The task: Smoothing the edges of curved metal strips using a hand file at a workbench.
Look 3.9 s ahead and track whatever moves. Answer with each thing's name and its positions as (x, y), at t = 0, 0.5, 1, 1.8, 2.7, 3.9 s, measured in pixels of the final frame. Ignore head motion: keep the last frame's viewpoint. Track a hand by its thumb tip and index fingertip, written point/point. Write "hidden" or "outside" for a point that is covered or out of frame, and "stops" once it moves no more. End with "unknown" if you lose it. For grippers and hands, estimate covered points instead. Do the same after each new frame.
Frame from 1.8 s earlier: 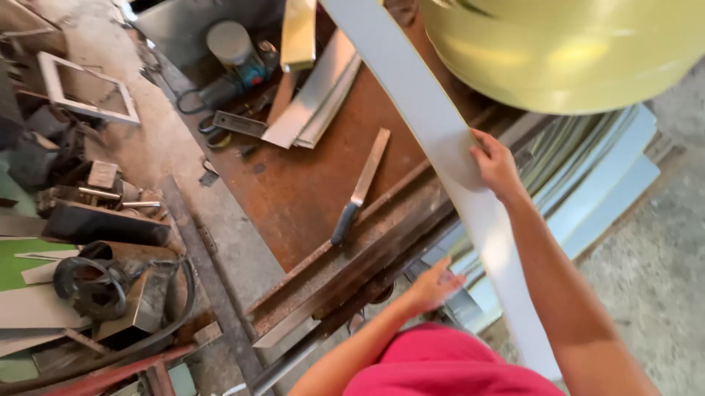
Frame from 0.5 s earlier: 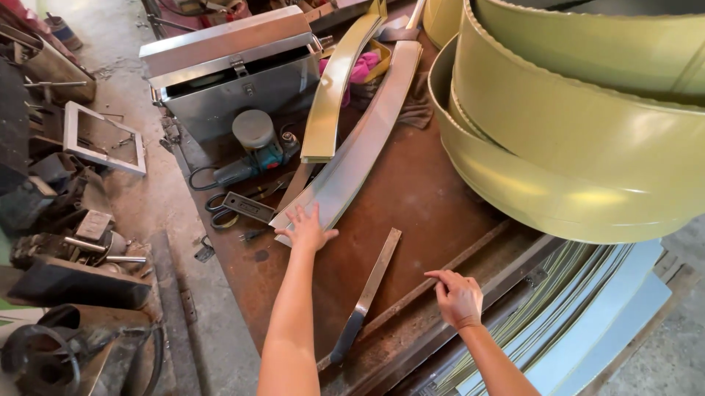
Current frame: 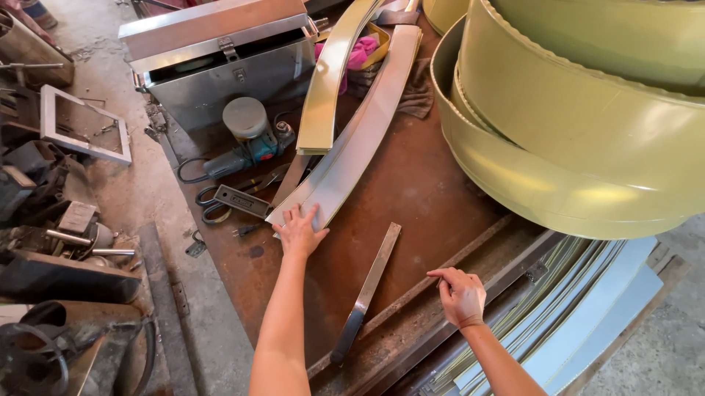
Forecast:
curved grey metal strip: (361, 134) (343, 141) stops
curved grey metal strip: (584, 323) (584, 323) (584, 323) (583, 334) (602, 348) (455, 200)
left hand: (326, 234)/(315, 205) (345, 213)/(332, 190) (375, 316)/(367, 292) (369, 332)/(373, 308) (355, 335)/(363, 315) (351, 318)/(340, 308)
right hand: (442, 280)/(431, 275) (434, 270)/(422, 266) (498, 308)/(503, 293) (490, 385)/outside (496, 387)/outside (495, 298)/(506, 299)

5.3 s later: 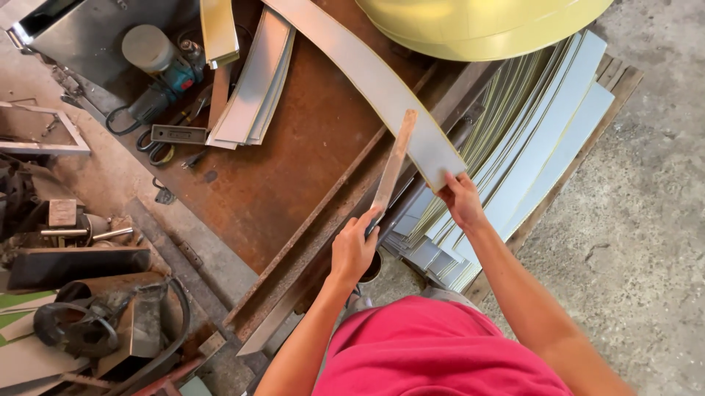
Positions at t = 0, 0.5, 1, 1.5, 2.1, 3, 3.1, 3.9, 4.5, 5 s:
hand file with dark handle: (388, 181) (386, 200) (378, 180) (386, 144) (386, 131) (395, 162) (397, 165) (404, 132) (386, 164) (390, 138)
curved grey metal strip: (367, 70) (372, 61) (370, 73) (353, 75) (363, 87) (381, 104) (382, 108) (385, 109) (393, 123) (392, 123)
left hand: (376, 227)/(377, 205) (371, 248)/(372, 226) (372, 236)/(374, 212) (374, 206)/(375, 184) (380, 208)/(382, 183) (382, 208)/(389, 186) (381, 209)/(390, 186) (383, 203)/(387, 176) stops
right hand: (448, 167)/(442, 162) (455, 143)/(449, 146) (458, 160)/(451, 159) (428, 185)/(421, 189) (444, 204)/(438, 209) (483, 237)/(475, 239) (483, 238)/(474, 238) (437, 176)/(446, 161) (452, 187)/(455, 174) (457, 193)/(459, 180)

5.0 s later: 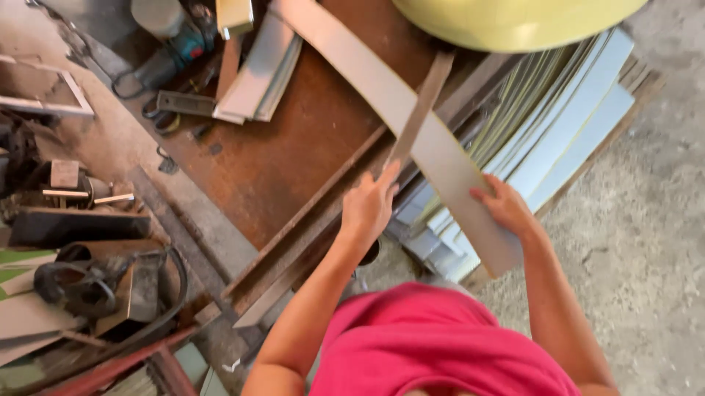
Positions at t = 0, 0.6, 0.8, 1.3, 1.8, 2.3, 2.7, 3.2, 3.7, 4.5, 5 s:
hand file with dark handle: (411, 130) (409, 122) (398, 140) (409, 156) (409, 147) (412, 146) (423, 153) (422, 128) (420, 124) (411, 159) (417, 140)
curved grey metal strip: (411, 117) (421, 132) (424, 143) (441, 150) (452, 144) (459, 156) (465, 163) (468, 166) (473, 171) (481, 185) (492, 196)
left hand: (395, 192)/(398, 168) (390, 194)/(392, 171) (384, 190)/(386, 168) (385, 205)/(395, 186) (386, 186)/(392, 166) (388, 191)/(394, 171) (395, 197)/(402, 178) (394, 190)/(399, 169) (391, 193)/(397, 172) (385, 202)/(394, 183) (386, 200)/(394, 179)
right hand: (472, 191)/(474, 179) (480, 203)/(481, 190) (484, 209)/(483, 197) (480, 176)/(488, 165) (483, 149)/(485, 147) (494, 161)/(494, 159) (507, 177)/(504, 175) (518, 185)/(511, 184) (519, 188)/(517, 187) (510, 183)/(509, 181) (482, 169)/(494, 165)

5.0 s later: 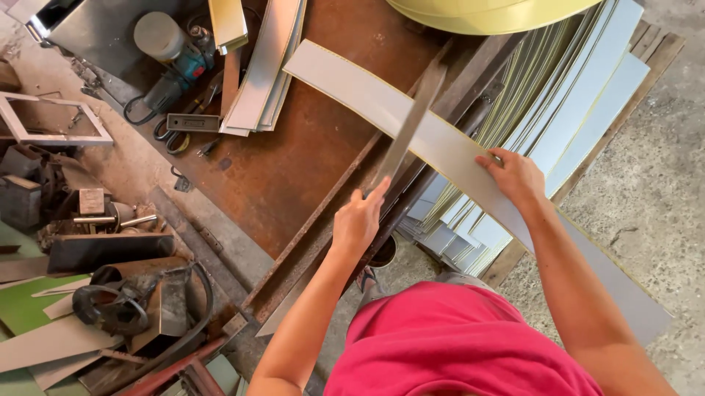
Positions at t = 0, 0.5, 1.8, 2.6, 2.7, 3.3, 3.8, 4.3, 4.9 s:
hand file with dark handle: (404, 136) (386, 159) (379, 144) (391, 160) (393, 123) (388, 164) (391, 163) (389, 148) (402, 125)
curved grey metal strip: (490, 185) (482, 195) (488, 185) (507, 211) (505, 200) (490, 203) (513, 220) (521, 212) (534, 220)
right hand: (477, 159)/(491, 153) (475, 169)/(485, 164) (417, 179)/(431, 121) (436, 196)/(450, 134) (436, 197)/(449, 133) (424, 195)/(436, 130) (436, 201)/(446, 134) (446, 207)/(456, 138) (472, 217)/(479, 148)

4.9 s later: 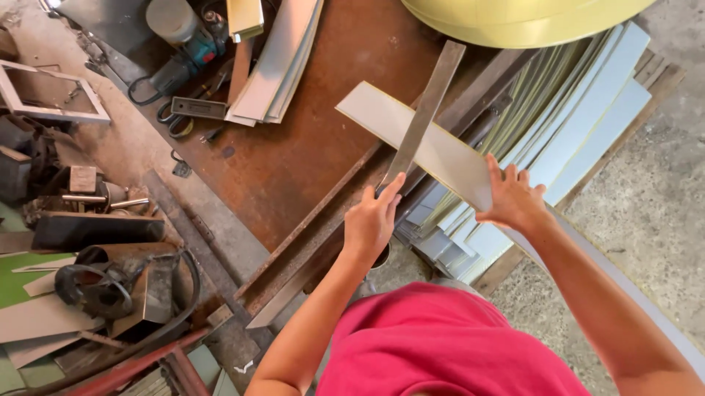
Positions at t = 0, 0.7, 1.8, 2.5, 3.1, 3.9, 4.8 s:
hand file with dark handle: (419, 124) (400, 141) (412, 133) (409, 132) (408, 120) (349, 149) (336, 154)
curved grey metal strip: (540, 229) (544, 230) (570, 245) (580, 246) (589, 260) (584, 263) (314, 58)
left hand: (396, 202)/(400, 180) (384, 199)/(388, 179) (389, 209)/(394, 187) (391, 206)/(393, 182) (388, 203)/(391, 179) (349, 190)/(344, 172) (307, 215)/(295, 194)
right hand: (477, 222)/(491, 154) (493, 226)/(503, 156) (523, 249)/(534, 178) (535, 257)/(545, 183) (554, 270)/(565, 196) (557, 280)/(580, 207) outside

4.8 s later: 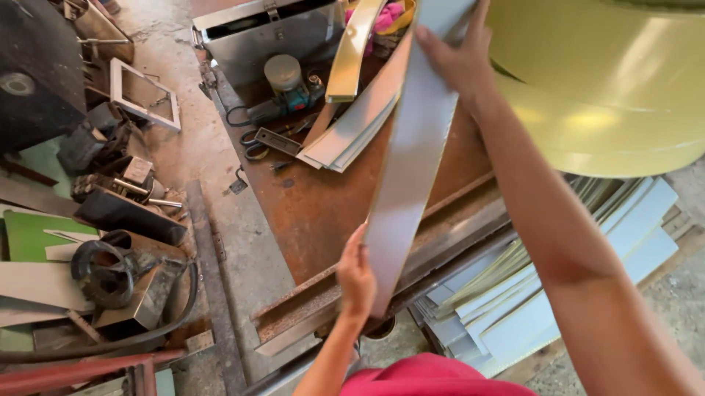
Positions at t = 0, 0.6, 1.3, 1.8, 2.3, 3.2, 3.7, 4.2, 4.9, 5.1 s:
curved grey metal strip: (421, 126) (386, 116) (407, 82) (420, 86) (418, 86) (389, 83) (400, 83) stops
curved grey strip with yellow back: (611, 242) (611, 242) (611, 242) (611, 242) (611, 242) (611, 242) (611, 242) (597, 261) (657, 268) outside
left hand: (364, 247)/(361, 225) (329, 171)/(328, 161) (383, 174)/(366, 148) (391, 174)/(379, 155) (396, 175)/(382, 150) (348, 174)/(350, 154) (445, 214)/(443, 197) (455, 221)/(449, 203) (462, 226)/(455, 211) (466, 229)/(457, 213)
right hand: (420, 41)/outside (437, 210)/(431, 206) (439, 205)/(432, 204) (441, 210)/(435, 207) (441, 209)/(437, 208) (436, 206)/(430, 207) (480, 213)/(478, 199) (491, 314)/(523, 343) (610, 315)/(575, 294) (674, 320)/(634, 286)

